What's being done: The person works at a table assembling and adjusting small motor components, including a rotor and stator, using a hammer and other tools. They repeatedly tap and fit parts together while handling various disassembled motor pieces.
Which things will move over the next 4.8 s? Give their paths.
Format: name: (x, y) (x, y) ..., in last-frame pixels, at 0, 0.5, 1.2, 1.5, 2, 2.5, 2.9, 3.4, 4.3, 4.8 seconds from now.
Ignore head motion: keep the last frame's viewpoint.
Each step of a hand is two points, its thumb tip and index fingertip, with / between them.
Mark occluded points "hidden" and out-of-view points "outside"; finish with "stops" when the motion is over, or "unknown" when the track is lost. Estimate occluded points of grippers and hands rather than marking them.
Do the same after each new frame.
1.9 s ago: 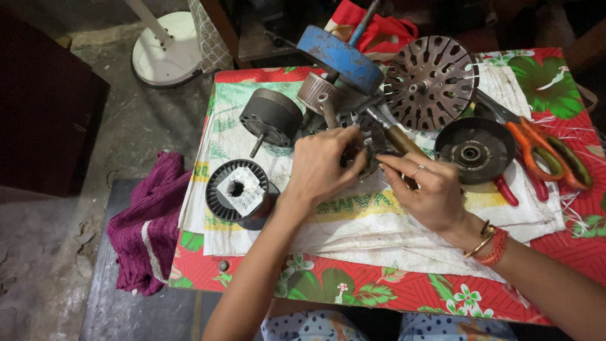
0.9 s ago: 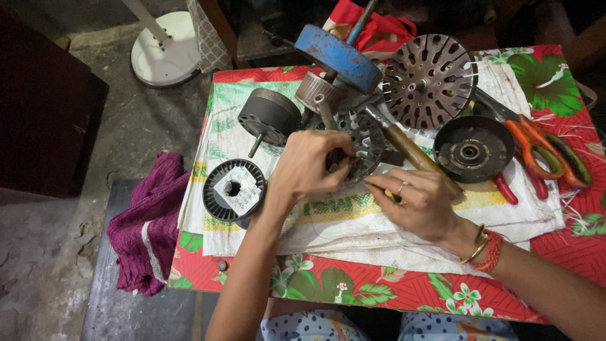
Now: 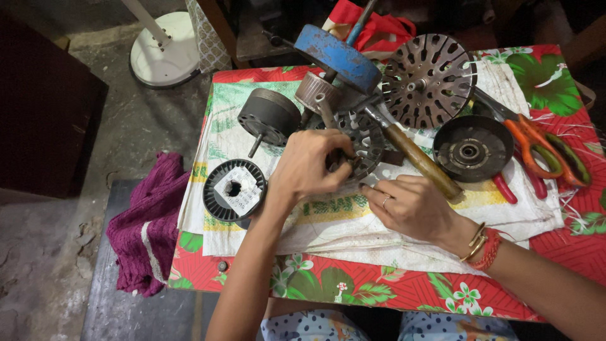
left hand: (344, 167)/(346, 154) (345, 164)/(350, 151) (347, 162)/(351, 149) (364, 167)/(351, 154) (373, 178)/(361, 150) (378, 175)/(374, 145) (376, 164)/(370, 149) (360, 154)/(366, 141) (346, 169)/(349, 163) (346, 166)/(349, 164)
right hand: (373, 201)/(368, 194) (375, 190)/(371, 184) (385, 172)/(384, 161) (387, 169)/(386, 163) (388, 167)/(385, 161) (389, 167)/(386, 159) (392, 163)/(385, 152) (389, 162)/(386, 151) (369, 194)/(367, 185) (372, 198)/(367, 192)

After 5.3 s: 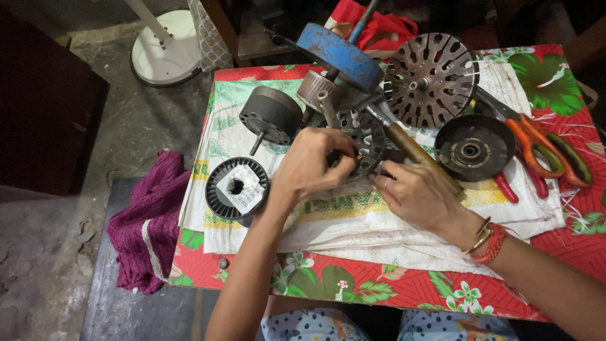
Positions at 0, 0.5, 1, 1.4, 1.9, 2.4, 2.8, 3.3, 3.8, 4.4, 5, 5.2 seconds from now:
rotor with blue end cover and shaft: (336, 63) (336, 63) (340, 77) (341, 72) (288, 44) (229, 33) (201, 51) (188, 68) (200, 61) (235, 46) (238, 48) (250, 0)
slotted stator with white insulation and long shaft: (346, 144) (340, 133) stops
left hand: (347, 161)/(348, 157) (341, 99)/(338, 91) (376, 18)/outside (390, 40)/(363, 26) outside outside (166, 22)/(162, 27) (164, 59)/(173, 57) (131, 39)/(155, 48) (165, 27)/(186, 33) (189, 19)/(205, 33) (201, 9)/(140, 3)
right hand: (380, 189)/(374, 181) (385, 174)/(383, 167) (378, 173)/(378, 168) (381, 169)/(381, 162) (378, 164)/(377, 159) stops

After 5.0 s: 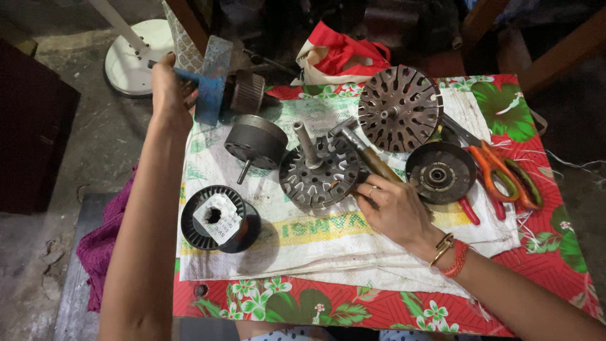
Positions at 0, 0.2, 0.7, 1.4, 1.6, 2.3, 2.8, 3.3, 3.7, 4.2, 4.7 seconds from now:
rotor with blue end cover and shaft: (221, 86) (233, 61) stops
left hand: (171, 52)/(187, 63) (183, 51)/(120, 44) (328, 104)/(310, 88) (309, 101)/(313, 112) (311, 131)/(308, 130) (335, 106)/(330, 109) (331, 141)/(309, 88) (364, 204)/(378, 156) (353, 202)/(376, 150) (323, 181)/(360, 135) (321, 183)/(360, 137)

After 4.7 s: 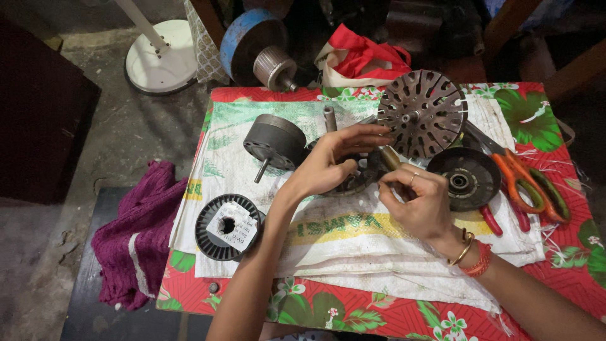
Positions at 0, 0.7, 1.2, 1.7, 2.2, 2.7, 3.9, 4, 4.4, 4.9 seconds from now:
left hand: (343, 176)/(386, 130) (356, 177)/(388, 132) (356, 175)/(389, 131) (357, 173)/(390, 131) (353, 175)/(391, 132) (352, 176)/(392, 132) (338, 176)/(391, 144) (336, 178)/(391, 144) (333, 180)/(387, 148) (331, 181)/(386, 150)
right hand: (382, 184)/(385, 181) (378, 182)/(378, 173) (378, 189)/(382, 186) (375, 189)/(377, 184) (373, 180)/(377, 173) (371, 174)/(374, 166) (363, 201)/(359, 186) (359, 207)/(355, 191) (357, 208)/(352, 195) (358, 205)/(356, 191)

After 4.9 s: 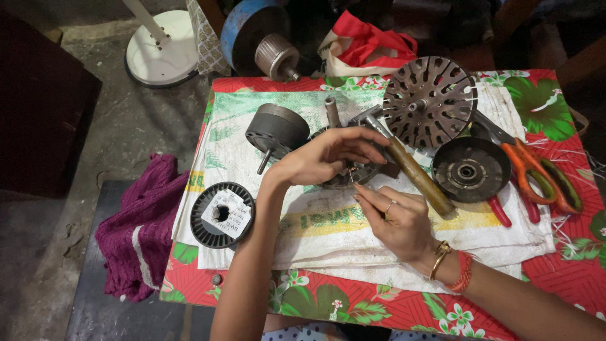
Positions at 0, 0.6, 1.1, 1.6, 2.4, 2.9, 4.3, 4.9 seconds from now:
slotted stator with white insulation and long shaft: (344, 152) (343, 152) (343, 153) (343, 153) (343, 154) (345, 153) (344, 151) (340, 133)
left hand: (332, 175)/(387, 142) (345, 174)/(381, 135) (338, 178)/(382, 138) (332, 178)/(380, 136) (345, 177)/(381, 132) (360, 190)/(391, 141) (335, 122)/(327, 89) (331, 111)/(323, 71)
right hand: (359, 199)/(357, 184) (356, 203)/(351, 190) (356, 203)/(352, 194) (367, 196)/(364, 191) (377, 181)/(377, 174) (375, 181)/(375, 173) (383, 171)/(380, 162) (376, 147)/(374, 142)

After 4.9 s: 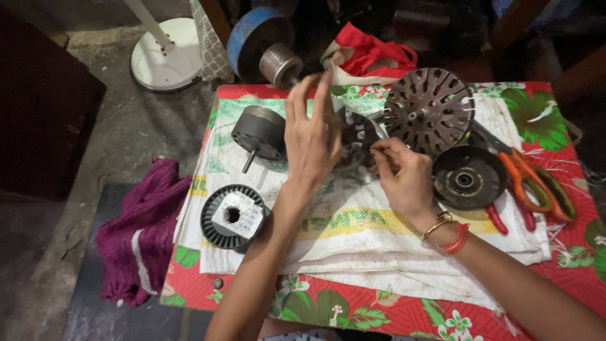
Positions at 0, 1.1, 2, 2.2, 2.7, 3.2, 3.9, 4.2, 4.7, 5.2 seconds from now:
left hand: (333, 118)/(327, 80) (354, 146)/(362, 130) (342, 134)/(340, 126) (340, 135)/(342, 126) (344, 154)/(350, 144) (342, 154)/(350, 145) (340, 158)/(352, 145) (337, 155)/(346, 148) (336, 149)/(344, 148) (340, 148)/(344, 145)
right hand: (376, 154)/(374, 149) (376, 163)/(368, 141) (391, 155)/(380, 149) (385, 157)/(376, 150) (353, 199)/(338, 176) (353, 199)/(334, 195) (358, 179)/(351, 184) (365, 175)/(361, 184) (361, 176)/(356, 185) (361, 177)/(355, 174)

